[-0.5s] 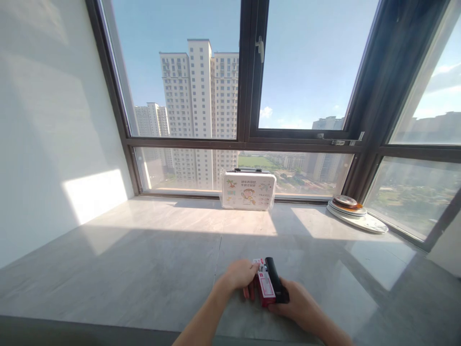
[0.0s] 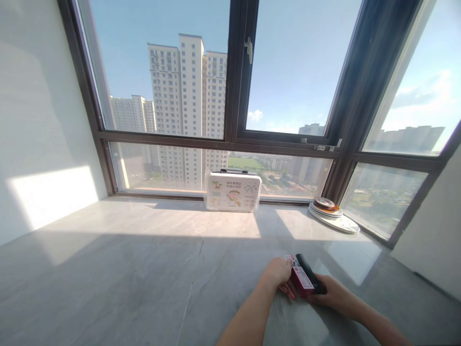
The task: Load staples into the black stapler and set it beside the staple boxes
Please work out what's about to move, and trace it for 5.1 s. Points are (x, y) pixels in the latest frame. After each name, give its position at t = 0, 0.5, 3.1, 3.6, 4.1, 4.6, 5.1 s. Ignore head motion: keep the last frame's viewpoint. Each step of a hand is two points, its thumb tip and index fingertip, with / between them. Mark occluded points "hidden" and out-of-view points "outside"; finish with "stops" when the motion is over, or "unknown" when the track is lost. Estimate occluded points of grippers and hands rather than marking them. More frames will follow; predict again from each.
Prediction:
black stapler: (308, 273) (310, 275) (310, 275) (310, 275) (310, 275) (305, 274) (236, 275)
small white box with black picture: (266, 267) (290, 263) (290, 263) (290, 263) (290, 263) (290, 263) (226, 264)
pink staple box: (303, 278) (303, 281) (303, 281) (303, 281) (303, 281) (303, 281) (223, 281)
right hand: (308, 298)/(302, 287) (333, 313)/(337, 314) unknown

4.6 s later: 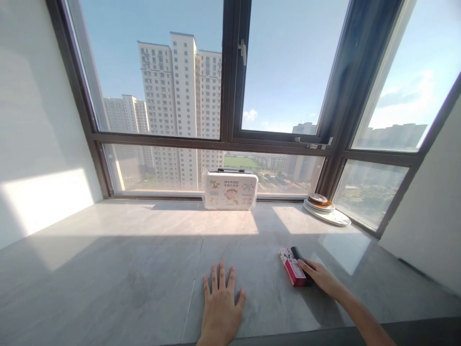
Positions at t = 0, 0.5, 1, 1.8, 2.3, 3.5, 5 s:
black stapler: (300, 264) (236, 268) (250, 285) (249, 286) (255, 286) (246, 278) (246, 278)
small white box with black picture: (286, 255) (227, 258) (222, 259) stops
pink staple box: (295, 270) (225, 274) (208, 278) (173, 282) (169, 290) stops
pink staple box: hidden hidden hidden (211, 286) (219, 283) (222, 303) (223, 301)
left hand: (241, 290)/(234, 267) (229, 276)/(221, 262) (210, 283)/(206, 274) (189, 287)/(188, 273) (222, 289)/(222, 276) (222, 316)/(222, 299) (218, 314)/(219, 297)
right hand: (299, 261)/(298, 269) (234, 266)/(234, 268) (250, 281)/(248, 281) (248, 282)/(248, 278) (255, 282)/(254, 272) (231, 293)/(235, 307) (226, 303)/(223, 305)

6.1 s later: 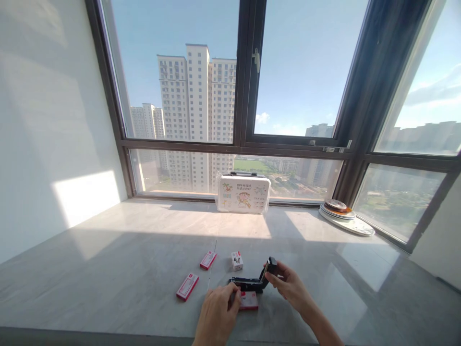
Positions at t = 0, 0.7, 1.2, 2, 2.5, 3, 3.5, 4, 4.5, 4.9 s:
black stapler: (258, 281) (252, 279) (255, 281) (255, 281) (260, 278) (231, 276) (202, 274) stops
small white box with black picture: (236, 260) (236, 260) (236, 260) (236, 260) (236, 260) (234, 260) (196, 260) stops
pink staple box: (208, 259) (208, 259) (208, 259) (209, 260) (219, 258) (226, 259) (188, 260) stops
pink staple box: (248, 301) (244, 304) (200, 289) (206, 284) (225, 278) hidden hidden hidden hidden hidden
left hand: (237, 291)/(240, 297) (245, 310)/(244, 304) (200, 291)/(197, 289) (207, 287)/(210, 266) (226, 281)/(222, 258) (234, 276)/(237, 260) (192, 273)/(197, 262) stops
right hand: (268, 272)/(265, 268) (252, 283)/(255, 277) (256, 282)/(258, 277) (256, 281)/(258, 277) (258, 274)/(261, 277) unknown

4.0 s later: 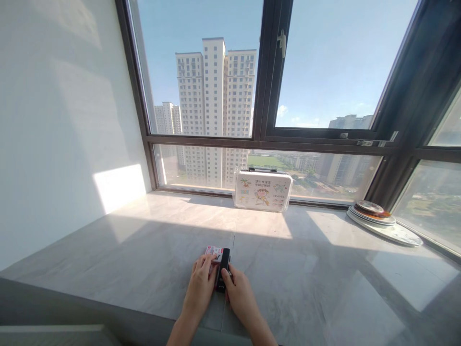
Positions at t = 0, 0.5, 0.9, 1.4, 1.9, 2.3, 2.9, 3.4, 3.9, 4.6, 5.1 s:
left hand: (214, 266)/(218, 257) (215, 265)/(218, 257) (212, 265)/(215, 256) (212, 265)/(213, 257) (212, 265)/(214, 257) (212, 264)/(213, 257) (209, 265)/(213, 257) (209, 267)/(213, 258) (221, 271)/(223, 258) (274, 289)/(270, 268) (273, 289)/(270, 269)
right hand: (224, 267)/(220, 266) (223, 268)/(221, 265) (223, 268)/(220, 270) (223, 268)/(220, 268) (224, 267)/(220, 271) (224, 267)/(220, 269) (224, 267)/(220, 269) (224, 267)/(220, 269) (262, 270)/(260, 259) (278, 288)/(277, 269) (278, 289)/(277, 268)

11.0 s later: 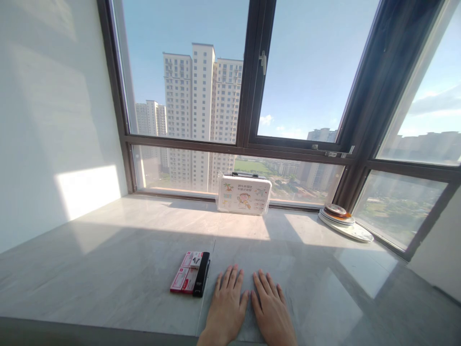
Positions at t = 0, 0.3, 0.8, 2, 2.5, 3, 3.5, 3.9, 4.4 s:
black stapler: (202, 274) (202, 274) (202, 274) (247, 271) (253, 271) stops
pink staple box: (189, 281) (189, 281) (189, 281) (189, 281) (193, 275) (245, 301) (255, 298) (246, 297) (251, 298)

